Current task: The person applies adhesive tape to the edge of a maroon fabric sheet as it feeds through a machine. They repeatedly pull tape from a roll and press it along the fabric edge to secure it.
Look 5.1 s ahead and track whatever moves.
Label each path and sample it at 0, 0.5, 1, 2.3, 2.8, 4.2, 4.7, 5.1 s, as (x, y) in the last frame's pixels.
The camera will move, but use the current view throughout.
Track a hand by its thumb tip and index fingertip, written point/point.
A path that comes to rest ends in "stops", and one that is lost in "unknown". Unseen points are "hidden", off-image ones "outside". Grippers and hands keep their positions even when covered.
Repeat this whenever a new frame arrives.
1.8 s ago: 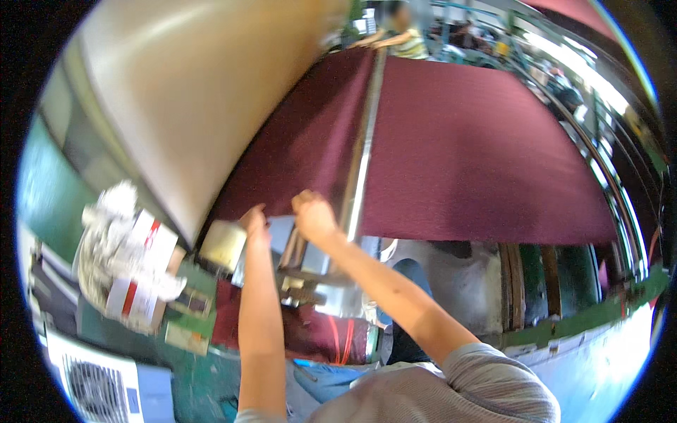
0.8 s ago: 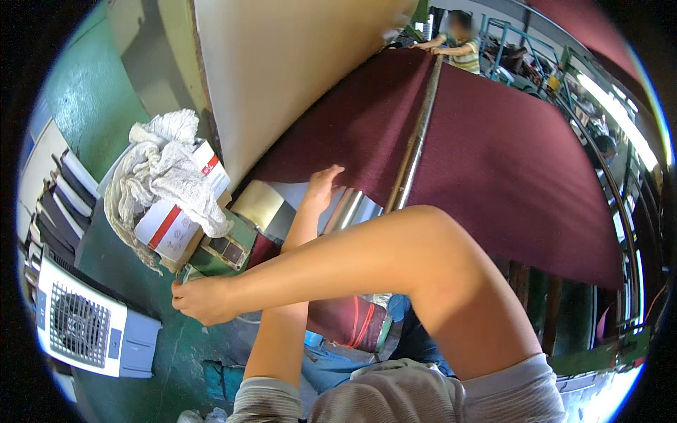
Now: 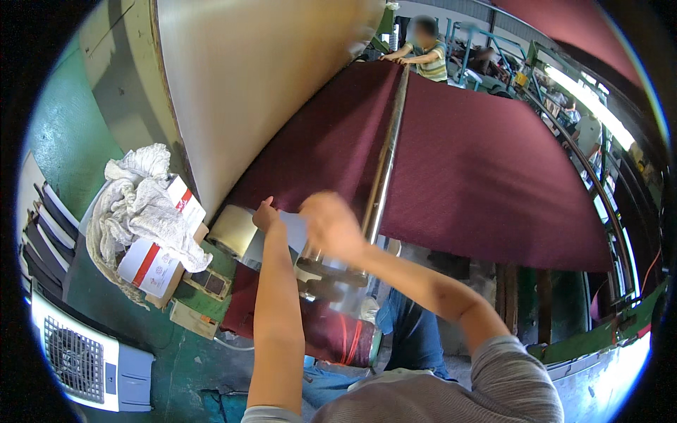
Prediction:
left hand: (265, 200)/(274, 197) (285, 193)/(289, 186) (272, 199)/(275, 194) (299, 196)/(306, 193) (283, 197)/(289, 192) (294, 196)/(300, 190) (291, 195)/(296, 192) (282, 199)/(288, 196)
right hand: (309, 238)/(305, 222) (313, 220)/(319, 203) (319, 221)/(316, 216) (319, 210)/(314, 206) (319, 211)/(315, 206) (322, 206)/(318, 198) (320, 211)/(316, 206) (329, 206)/(326, 198)

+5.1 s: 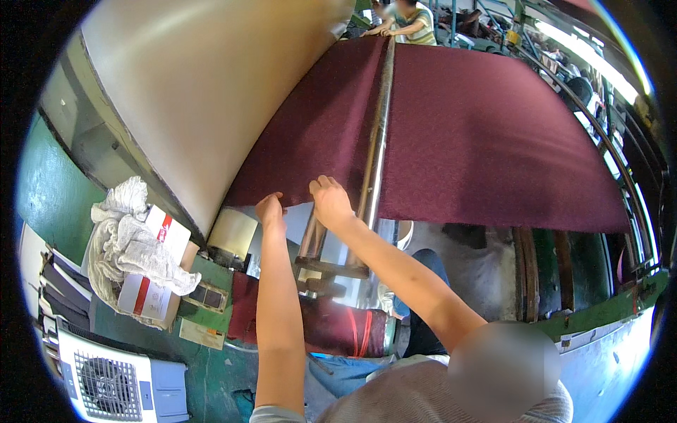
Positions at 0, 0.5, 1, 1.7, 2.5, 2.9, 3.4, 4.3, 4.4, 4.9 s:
maroon fabric sheet: (415, 127) (407, 138) (411, 135) (413, 145) (416, 136) (419, 136) (424, 131) stops
left hand: (276, 197)/(281, 193) (287, 196)/(295, 192) (272, 201)/(278, 195) (274, 202)/(280, 196) (272, 198)/(274, 195) (285, 196)/(290, 190) (270, 198)/(273, 195) (276, 195)/(279, 190) (287, 194)/(290, 188) (265, 194)/(266, 193)
right hand: (322, 198)/(317, 191) (311, 202)/(307, 196) (317, 204)/(312, 200) (323, 198)/(316, 193) (321, 200)/(317, 196) (306, 214)/(304, 209) (315, 203)/(314, 198) (311, 209)/(309, 204) (310, 210)/(305, 205) (317, 198)/(316, 190)

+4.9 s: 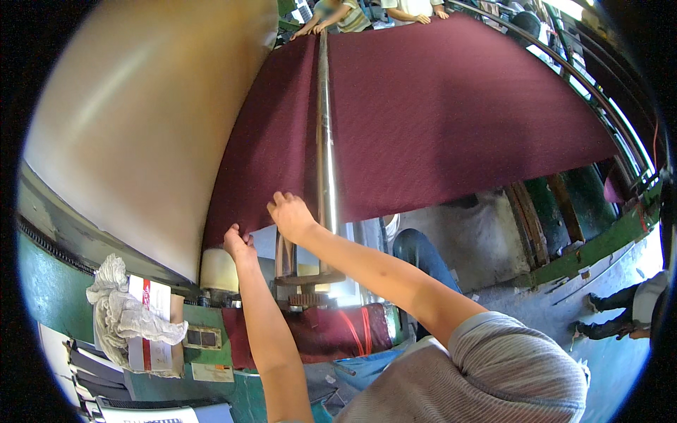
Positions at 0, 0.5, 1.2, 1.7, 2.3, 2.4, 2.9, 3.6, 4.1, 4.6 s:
maroon fabric sheet: (370, 118) (369, 121) (372, 115) (383, 106) (375, 106) (373, 109) (376, 110) (384, 109) (387, 107) (390, 108)
left hand: (235, 226)/(236, 225) (252, 222)/(255, 216) (248, 224)/(252, 220) (240, 224)/(241, 225) (253, 224)/(255, 217) (245, 226)/(247, 219) (232, 234)/(233, 231) (242, 229)/(244, 227) (245, 225)/(248, 224) (256, 222)/(259, 215)
right hand: (281, 216)/(278, 209) (278, 233)/(276, 229) (279, 228)/(276, 223) (282, 210)/(278, 203) (275, 220)/(270, 216) (282, 210)/(277, 203) (275, 224)/(273, 220) (278, 220)/(274, 212) (277, 218)/(273, 208) (273, 226)/(269, 221)

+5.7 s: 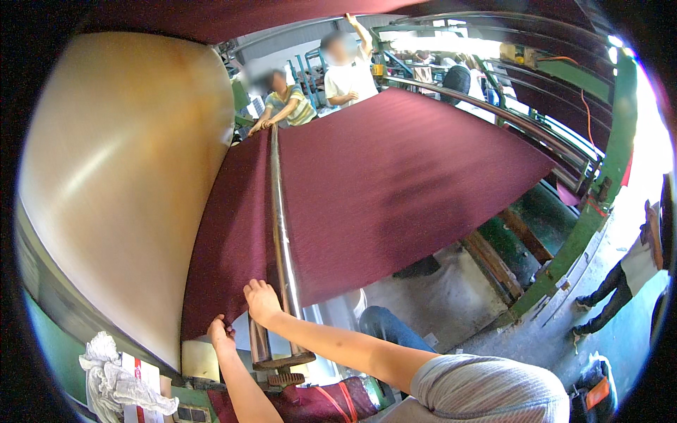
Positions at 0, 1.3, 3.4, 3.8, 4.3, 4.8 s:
maroon fabric sheet: (333, 201) (350, 202) (342, 200) (339, 202) stops
left hand: (221, 321)/(222, 316) (222, 314)/(226, 312) (207, 319)/(201, 310) (216, 312)/(218, 307) (214, 315)/(213, 308) (228, 316)/(228, 308)
right hand: (254, 302)/(250, 293) (243, 320)/(239, 311) (249, 305)/(247, 298) (244, 314)/(242, 309) (255, 303)/(252, 294) (246, 317)/(242, 311)

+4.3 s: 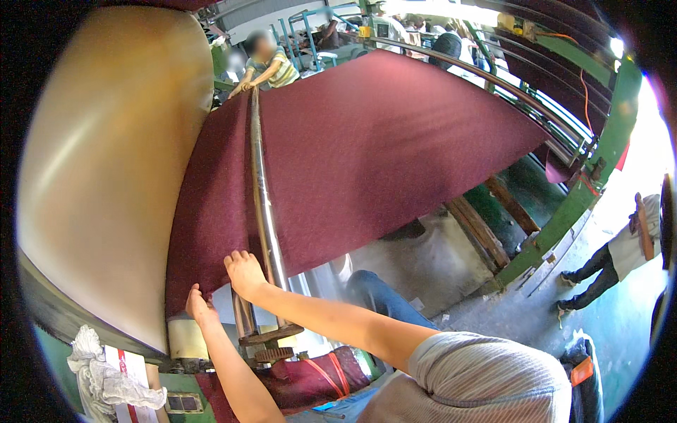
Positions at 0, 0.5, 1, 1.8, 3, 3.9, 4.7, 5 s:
maroon fabric sheet: (317, 164) (318, 166) (318, 164) (295, 174) (320, 163) (321, 161) (317, 164) (315, 163)
left hand: (197, 289)/(196, 282) (211, 289)/(211, 281) (197, 294)/(198, 290) (203, 292)/(203, 292) (206, 290)/(206, 284) (205, 289)/(205, 281) (207, 285)/(210, 281) (199, 292)/(202, 288)
right hand: (237, 273)/(233, 264) (229, 289)/(224, 283) (233, 282)/(226, 272) (233, 286)/(230, 283) (229, 286)/(221, 276) (227, 283)/(222, 275) (227, 288)/(223, 280) (234, 275)/(230, 267)

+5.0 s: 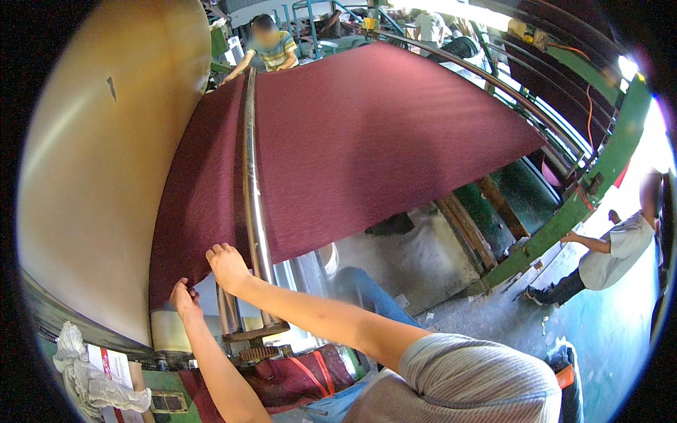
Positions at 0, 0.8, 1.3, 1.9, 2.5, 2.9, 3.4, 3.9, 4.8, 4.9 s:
left hand: (183, 282)/(186, 278) (178, 283)/(175, 278) (199, 276)/(202, 271) (196, 275)/(200, 270) (183, 284)/(185, 278) (198, 274)/(204, 270) (191, 278)/(197, 275) (177, 279)/(178, 277) stops
right hand: (220, 266)/(215, 258) (217, 267)/(214, 260) (211, 282)/(209, 275) (218, 277)/(213, 271) (220, 269)/(216, 263) (215, 281)/(211, 274) (220, 271)/(216, 267) (224, 258)/(221, 253) (222, 263)/(220, 250) (219, 265)/(217, 257)

